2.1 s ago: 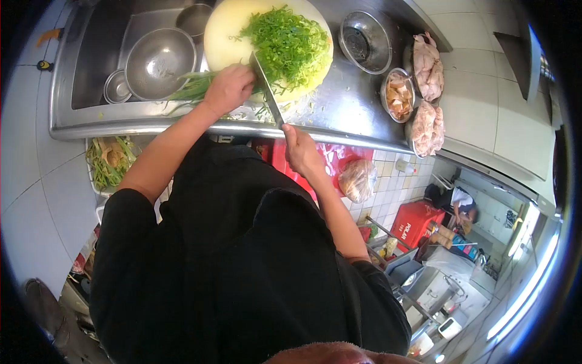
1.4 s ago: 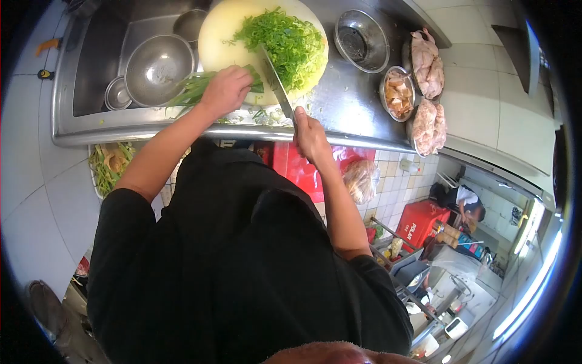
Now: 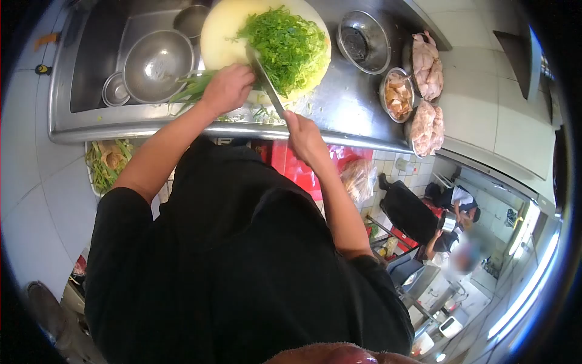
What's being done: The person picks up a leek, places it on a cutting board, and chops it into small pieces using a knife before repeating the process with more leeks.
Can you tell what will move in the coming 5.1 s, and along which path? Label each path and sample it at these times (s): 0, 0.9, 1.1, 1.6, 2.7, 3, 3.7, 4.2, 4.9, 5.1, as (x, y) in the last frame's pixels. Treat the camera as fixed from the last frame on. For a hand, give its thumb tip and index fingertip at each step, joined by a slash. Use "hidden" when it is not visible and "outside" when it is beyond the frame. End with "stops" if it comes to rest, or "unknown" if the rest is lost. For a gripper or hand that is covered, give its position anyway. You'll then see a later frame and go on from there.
cleaver with wooden handle: (269, 87) (261, 81) (265, 92) (257, 85) (287, 43) (292, 39) (285, 41) stops
bunch of green leek leaves: (206, 86) (201, 86) (201, 85) (198, 87) (204, 96) (224, 97) (154, 129) (65, 184) (72, 197) (72, 187)
left hand: (248, 87)/(251, 79) (243, 88)/(245, 81) (243, 88)/(247, 81) (240, 89)/(244, 81) (239, 90)/(241, 78) (235, 78)/(234, 67) (131, 119)/(129, 95) (77, 199)/(77, 196) (62, 197)/(63, 189) (58, 196)/(59, 192)
right hand: (289, 111)/(286, 123) (280, 108)/(277, 121) (287, 118)/(282, 128) (274, 113)/(274, 120) (299, 77)/(304, 73) (303, 70)/(311, 56) (150, 139)/(152, 128) (67, 179)/(63, 171) (69, 190)/(60, 190) (73, 177)/(64, 178)

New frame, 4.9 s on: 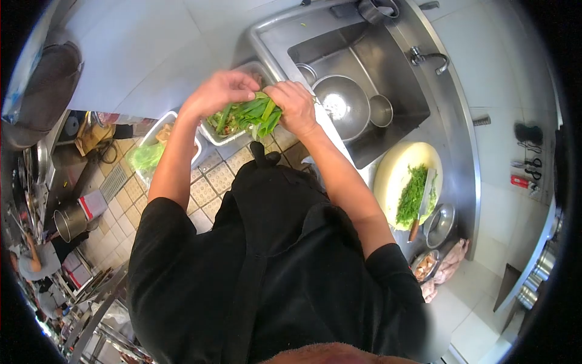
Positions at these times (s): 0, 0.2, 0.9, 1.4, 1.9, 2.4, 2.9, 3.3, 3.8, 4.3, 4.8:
bunch of green leek leaves: (260, 109) (267, 105) (273, 102) (270, 102) (264, 102) (287, 109) (314, 114) (314, 112) (315, 114) (317, 101) (336, 122)
left hand: (251, 93)/(255, 89) (235, 80)/(236, 79) (263, 103)/(261, 97) (266, 103)/(264, 96) (251, 80)/(246, 79) (233, 77)/(231, 64) (296, 112)/(295, 91) (313, 101)/(303, 81) (312, 109)/(320, 101) (310, 108)/(312, 100) (231, 88)/(224, 79)
right hand: (267, 104)/(267, 92) (278, 103)/(278, 93) (283, 98)/(285, 94) (282, 102)/(281, 99) (275, 105)/(277, 98) (294, 105)/(298, 93) (304, 106)/(306, 101) (301, 110)/(303, 104) (302, 111)/(307, 98) (304, 111)/(313, 100) (329, 109)/(328, 109)

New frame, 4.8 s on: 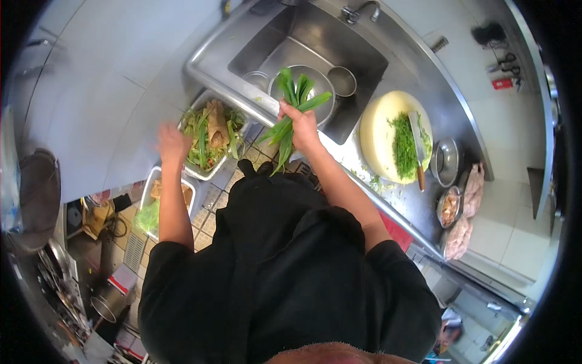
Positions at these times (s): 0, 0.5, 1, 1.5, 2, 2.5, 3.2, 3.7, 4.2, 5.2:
cleaver with wooden handle: (417, 144) (417, 144) (417, 144) (417, 144) (417, 144) (416, 139) (401, 158) (400, 158) (402, 160) (416, 141)
bunch of green leek leaves: (293, 113) (322, 111) (365, 136) (365, 145) (357, 129) (360, 140) (360, 143) (356, 142) (357, 139) (368, 151)
left hand: (190, 126)/(181, 120) (331, 124)/(323, 119) (371, 134)/(370, 135) (374, 146)/(368, 145) (364, 134)/(359, 128) (365, 143)/(361, 136) (367, 146)/(361, 140) (362, 144)/(357, 138) (363, 142)/(359, 134) (374, 156)/(370, 152)
right hand: (280, 104)/(280, 104) (319, 115)/(324, 111) (364, 156)/(366, 145) (409, 143)/(405, 138) (399, 148)/(400, 140) (419, 167)/(423, 160) (404, 184)/(402, 186) (401, 186)/(400, 187) (403, 188)/(402, 186) (386, 159)/(393, 140)

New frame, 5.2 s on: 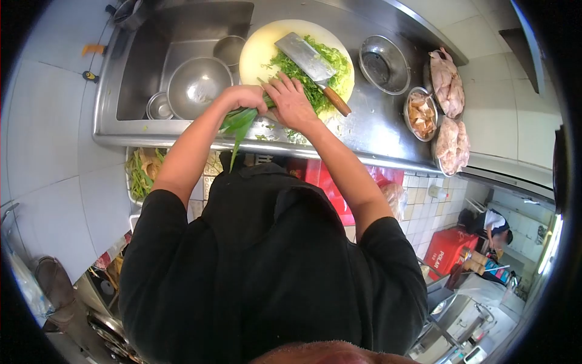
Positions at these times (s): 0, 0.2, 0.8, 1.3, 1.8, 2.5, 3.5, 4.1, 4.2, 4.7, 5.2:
cleaver with wooden handle: (311, 66) (311, 66) (311, 66) (310, 62) (295, 91) (297, 105) (293, 111) (292, 110) (291, 114) (291, 114) (309, 105)
bunch of green leek leaves: (247, 114) (245, 114) (234, 97) (245, 96) (246, 104) (247, 100) (243, 101) (243, 102) (242, 103) (242, 102) (256, 103)
left hand: (262, 113)/(258, 110) (258, 110)/(255, 99) (267, 97)/(269, 87) (269, 99)/(272, 94) (265, 108)/(268, 102) (273, 105)/(277, 98) (273, 104)/(276, 98) (274, 104)/(277, 97) (273, 105)/(276, 98) (269, 107)/(271, 98) (276, 105)/(278, 101)
right hand: (273, 108)/(265, 85) (270, 106)/(267, 90) (273, 98)/(269, 85) (335, 105)/(338, 93) (310, 122)/(314, 118) (309, 133)/(307, 136) (310, 138)/(308, 141) (309, 137)/(305, 144) (306, 143)/(305, 149) (306, 143)/(304, 150) (324, 129)/(319, 147)

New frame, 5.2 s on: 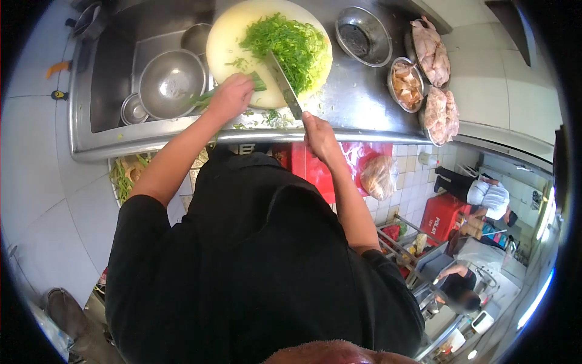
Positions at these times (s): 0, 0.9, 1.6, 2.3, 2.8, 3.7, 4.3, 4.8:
cleaver with wooden handle: (286, 87) (267, 90) (266, 92) (273, 101) (285, 88) (267, 87) stops
right hand: (305, 112)/(301, 130) (289, 118)/(288, 123) (286, 122)/(286, 129) (291, 128)/(289, 137) (305, 112)/(303, 128) (288, 115)/(288, 122) (288, 121)/(287, 128) (290, 118)/(290, 130)

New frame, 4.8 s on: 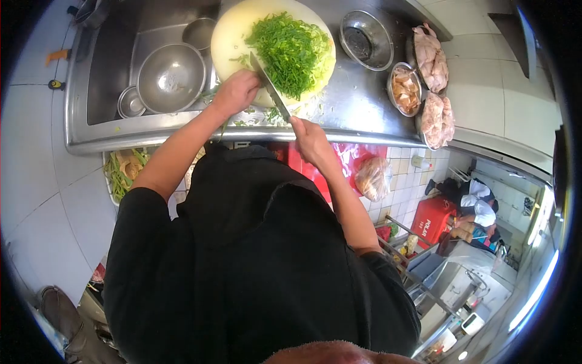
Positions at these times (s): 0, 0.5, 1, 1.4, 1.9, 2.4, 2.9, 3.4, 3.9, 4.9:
right hand: (294, 118)/(293, 129) (293, 117)/(291, 133) (302, 121)/(299, 133) (302, 122)/(299, 133) (292, 118)/(291, 128) (295, 118)/(292, 135) (294, 118)/(291, 129) (284, 121)/(284, 127) (288, 121)/(288, 141) (299, 122)/(300, 135)

